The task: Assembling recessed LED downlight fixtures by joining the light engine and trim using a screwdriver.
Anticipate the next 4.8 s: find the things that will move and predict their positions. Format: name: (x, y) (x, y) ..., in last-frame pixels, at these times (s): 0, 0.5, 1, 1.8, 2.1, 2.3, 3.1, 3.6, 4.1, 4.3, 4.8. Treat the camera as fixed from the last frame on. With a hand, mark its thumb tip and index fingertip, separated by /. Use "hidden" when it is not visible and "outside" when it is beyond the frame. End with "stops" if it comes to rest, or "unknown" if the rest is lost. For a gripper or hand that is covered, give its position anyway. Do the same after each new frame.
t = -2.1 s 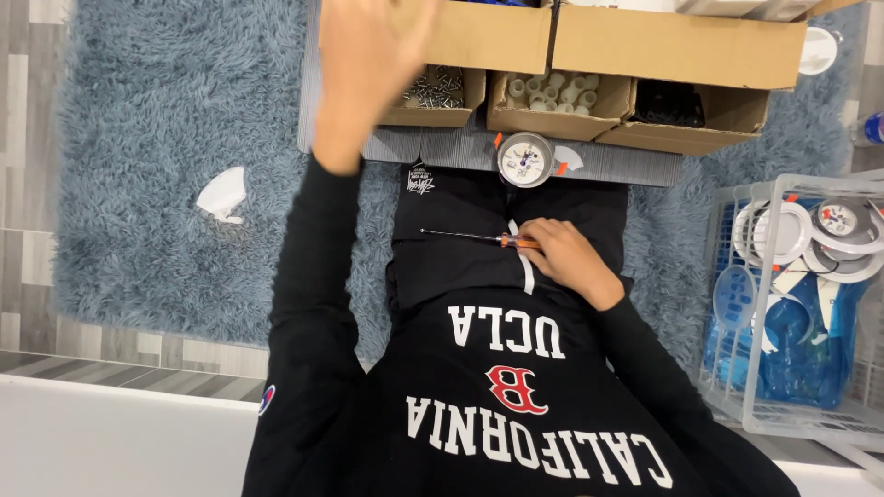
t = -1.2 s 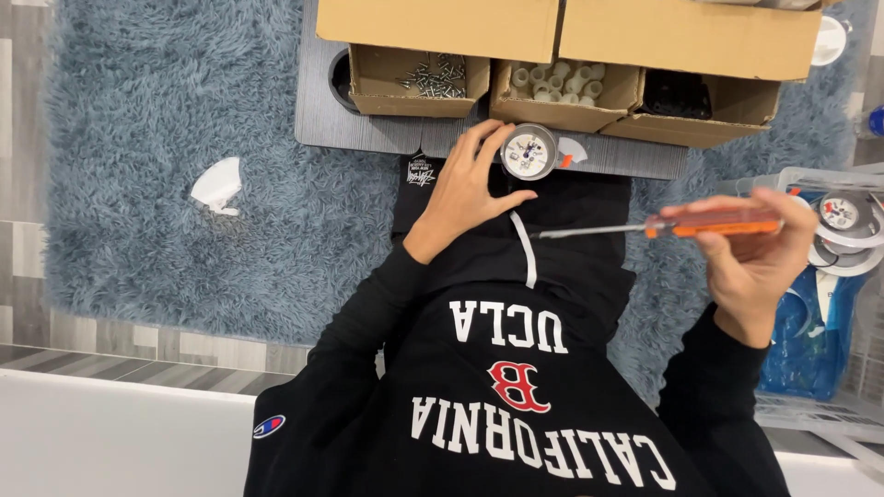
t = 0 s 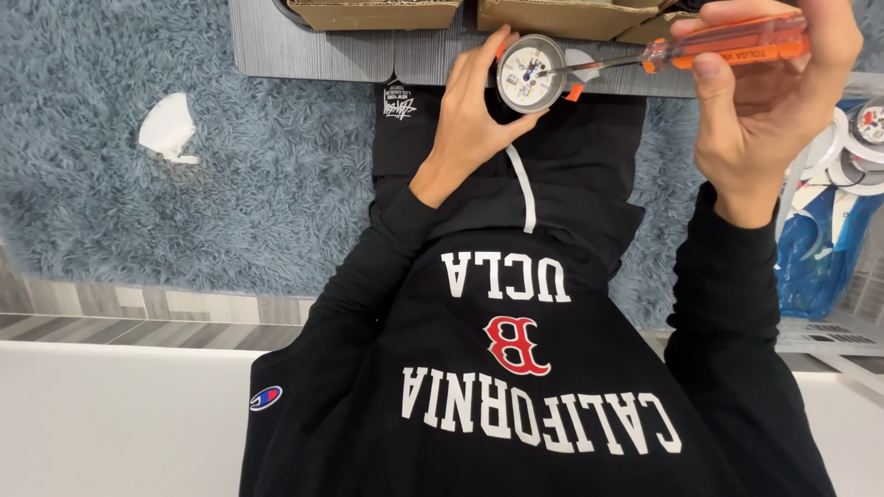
orange-handled screwdriver: (670, 54) (668, 54) (666, 34) (657, 41) (653, 46) (652, 36) (667, 27) (672, 24) (642, 29) (638, 29) (581, 24)
right hand: (713, 50)/outside (705, 53)/outside (687, 42)/outside (658, 35)/outside (661, 41)/outside (641, 43)/outside (663, 23)/outside (668, 14)/outside (644, 2)/outside (635, 9)/outside (585, 34)/outside

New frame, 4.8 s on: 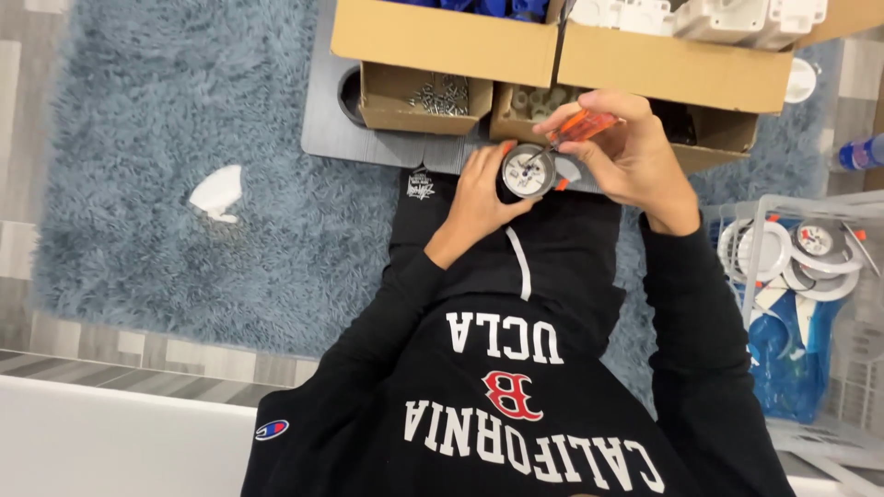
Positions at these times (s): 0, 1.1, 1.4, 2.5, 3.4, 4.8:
orange-handled screwdriver: (564, 137) (584, 126) (596, 136) (598, 146) (590, 155) (703, 238)
round metal light engine with orange clips: (528, 171) (526, 175) (529, 173) (527, 176) (527, 173) (476, 169)
left hand: (539, 195)/(513, 143) (539, 196)/(512, 148) (543, 196)/(515, 149) (541, 199)/(514, 151) (540, 196)/(513, 149) (433, 151)/(513, 150)
right hand: (567, 144)/(581, 100) (582, 128)/(620, 80) (615, 129)/(667, 84) (608, 140)/(650, 109) (595, 156)/(626, 115) (767, 291)/(776, 251)

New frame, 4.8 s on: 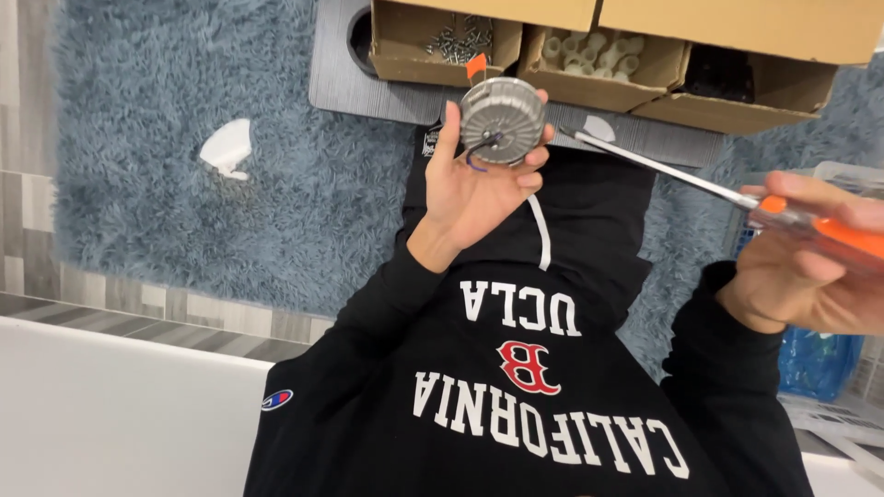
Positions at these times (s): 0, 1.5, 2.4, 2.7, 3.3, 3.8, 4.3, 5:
orange-handled screwdriver: (760, 207) (648, 283) (693, 268) (740, 259) (734, 259) (733, 255) (724, 248) (627, 206)
round metal light engine with orange clips: (500, 121) (504, 139) (492, 137) (506, 137) (510, 146) (507, 145) (513, 148) (492, 134)
left hand: (453, 100)/(544, 99) (465, 128)/(532, 118) (469, 153)/(514, 83) (479, 156)/(509, 77) (486, 164)/(515, 86) (485, 162)/(516, 87) (500, 166)/(522, 103) (470, 136)/(495, 77)
right hand: (832, 271)/(849, 225) (674, 340)/(735, 344) (709, 305)/(727, 271) (775, 305)/(880, 315) (773, 301)/(842, 295) (766, 289)/(813, 287) outside/(743, 269) (627, 226)/(643, 199)

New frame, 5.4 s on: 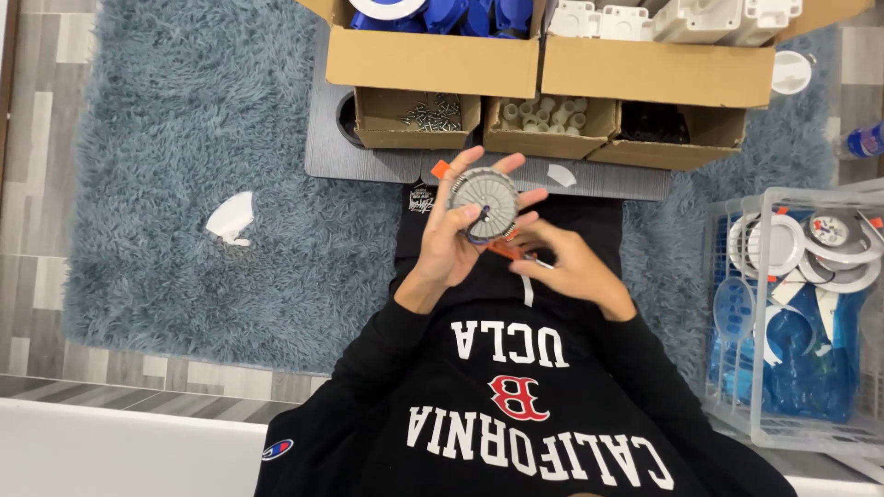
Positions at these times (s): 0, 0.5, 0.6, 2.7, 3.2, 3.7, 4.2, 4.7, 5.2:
orange-handled screwdriver: (517, 254) (539, 260) stops
round metal light engine with orange clips: (482, 204) (508, 213) (508, 214) (531, 203) hidden hidden hidden hidden hidden
round metal light engine with orange clips: hidden hidden hidden hidden hidden hidden hidden (765, 252) (812, 248)
white plastic trim ring: (775, 244) (775, 244) (775, 244) (775, 244) (775, 244) (775, 244) (775, 244) (783, 240) (837, 247)
frosted white diffuser disc: (775, 244) (775, 244) (775, 244) (775, 244) (775, 244) (775, 244) (775, 244) (783, 240) (837, 247)
left hand: (480, 212)/(480, 152) (514, 227)/(510, 172) (515, 226)/(512, 173) (518, 215)/(520, 165) (335, 33)/(313, 38) unknown
right hand: (513, 270)/(507, 234) (529, 232)/(535, 257) (530, 231)/(537, 257) (535, 234)/(563, 191) (524, 253)/(531, 233) (630, 243)/(633, 241) (796, 255)/(803, 268) (771, 255)/(775, 264) (822, 268)/(823, 277)

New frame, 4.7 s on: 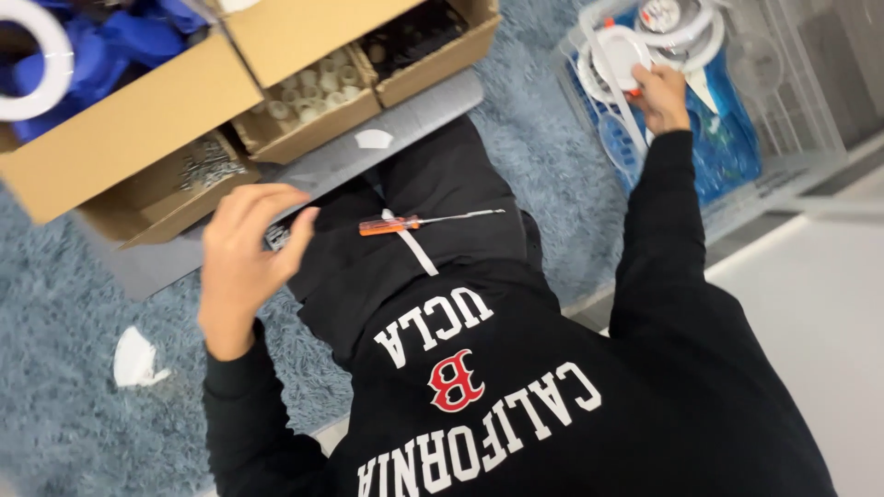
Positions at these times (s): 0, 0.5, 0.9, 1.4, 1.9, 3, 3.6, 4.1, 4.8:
round metal light engine with orange clips: (624, 69) (653, 47) (524, 126) (392, 220) (354, 220) (343, 194) (319, 171) (311, 175) (311, 175)
white plastic trim ring: (622, 58) (657, 48) (507, 142) (333, 279) (259, 298) (202, 260) (228, 240) (229, 233) (167, 256)
frosted white diffuser disc: (622, 58) (657, 48) (507, 142) (331, 282) (253, 300) (200, 261) (222, 246) (231, 246) (162, 220)
left hand: (310, 206)/(306, 202) (331, 231)/(327, 223) (390, 266)/(370, 226) (420, 268)/(389, 204) (396, 274)/(310, 189) (173, 269)/(169, 202) (213, 247)/(210, 209) (229, 245)/(213, 210) (217, 260)/(170, 228)
right hand: (631, 68)/(639, 75) (671, 60)/(676, 67) (556, 107)/(557, 77) (376, 211)/(368, 205) (387, 221)/(346, 175) (349, 228)/(353, 166) (335, 193)/(330, 149) (341, 200)/(340, 158) (314, 129)/(305, 130)

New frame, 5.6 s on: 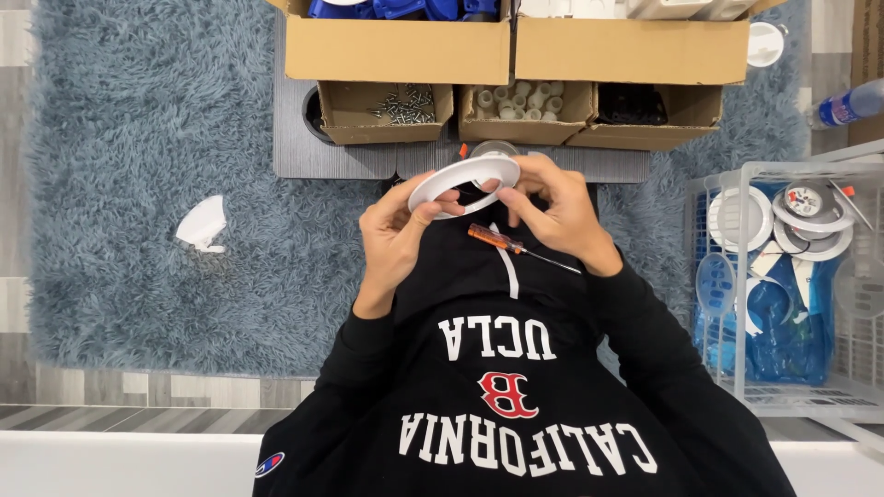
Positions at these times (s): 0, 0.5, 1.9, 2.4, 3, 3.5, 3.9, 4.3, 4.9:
orange-handled screwdriver: (522, 250) (522, 250) (522, 250) (496, 242) (501, 247) stops
white plastic trim ring: (463, 186) (481, 197) (373, 208) (407, 213) (481, 207) (483, 232) (487, 212) hidden hidden
left hand: (439, 202)/(437, 171) (420, 215)/(443, 157) (305, 202)/(404, 153) (358, 194)/(421, 151) (458, 233)/(445, 167) (455, 224)/(462, 216) (450, 221)/(453, 204) unknown
right hand: (500, 191)/(494, 163) (517, 198)/(514, 198) (554, 274)/(549, 258) (493, 246)/(475, 218) (515, 217)/(502, 218) (513, 226)/(516, 223) (530, 225)/(532, 210) (496, 256)/(493, 235) (493, 254)/(488, 232)

